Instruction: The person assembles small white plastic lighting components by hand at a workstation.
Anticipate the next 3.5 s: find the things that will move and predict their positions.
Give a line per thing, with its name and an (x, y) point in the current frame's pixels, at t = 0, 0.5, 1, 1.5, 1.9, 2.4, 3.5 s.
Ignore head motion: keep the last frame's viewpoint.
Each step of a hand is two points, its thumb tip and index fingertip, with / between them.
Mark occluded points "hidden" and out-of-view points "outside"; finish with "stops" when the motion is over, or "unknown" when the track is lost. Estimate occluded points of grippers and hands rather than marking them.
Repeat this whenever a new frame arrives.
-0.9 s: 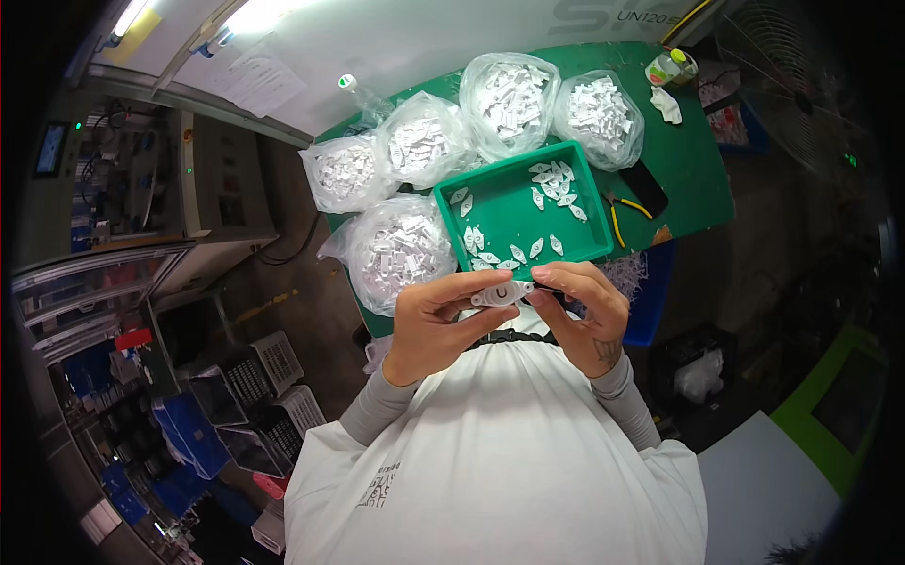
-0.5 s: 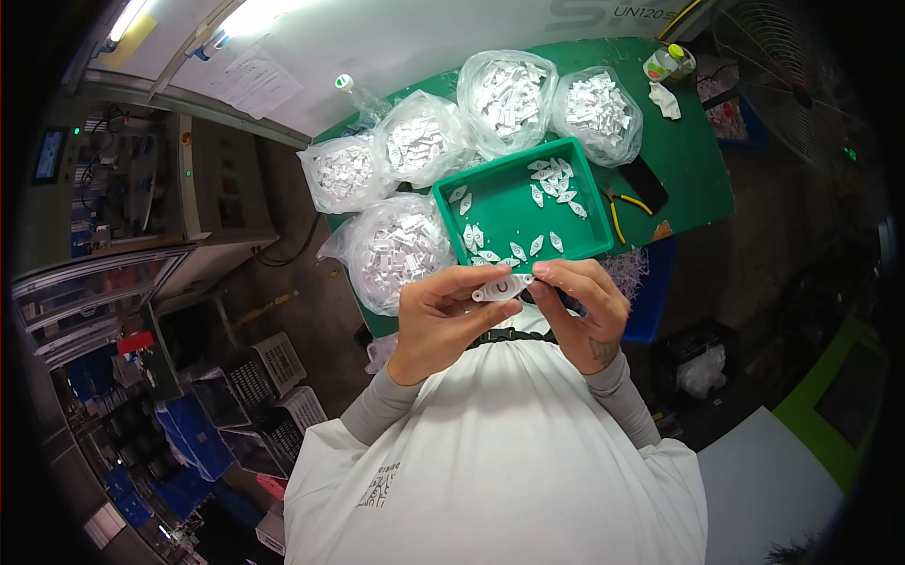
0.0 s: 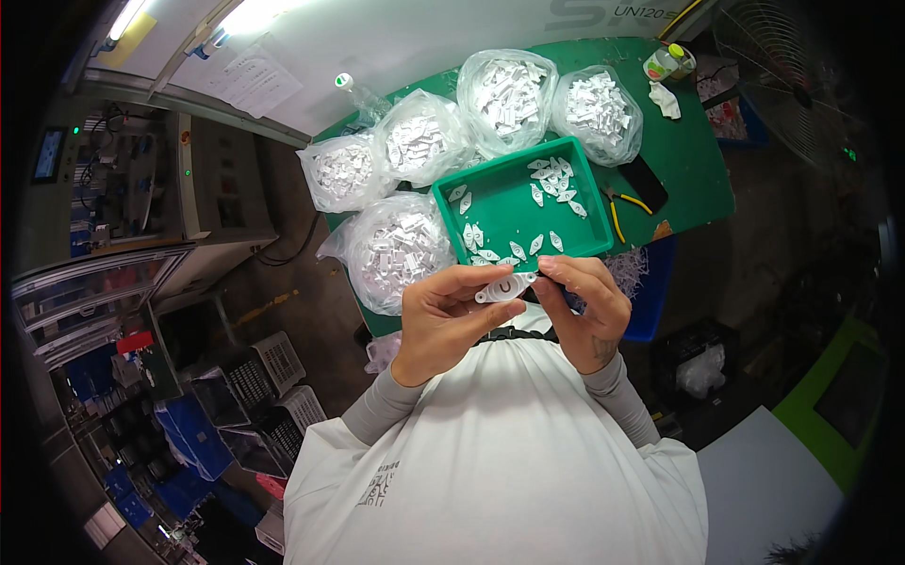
small black trimming knife: (553, 282) (554, 285) (560, 284) (568, 274) (581, 262) (596, 271) (588, 238)
right hand: (535, 285)/(547, 265) (534, 286)/(549, 266) (535, 278)/(549, 262) (533, 273)/(533, 252) (569, 260)/(562, 240) (587, 273)/(586, 252) (569, 249)/(559, 219)

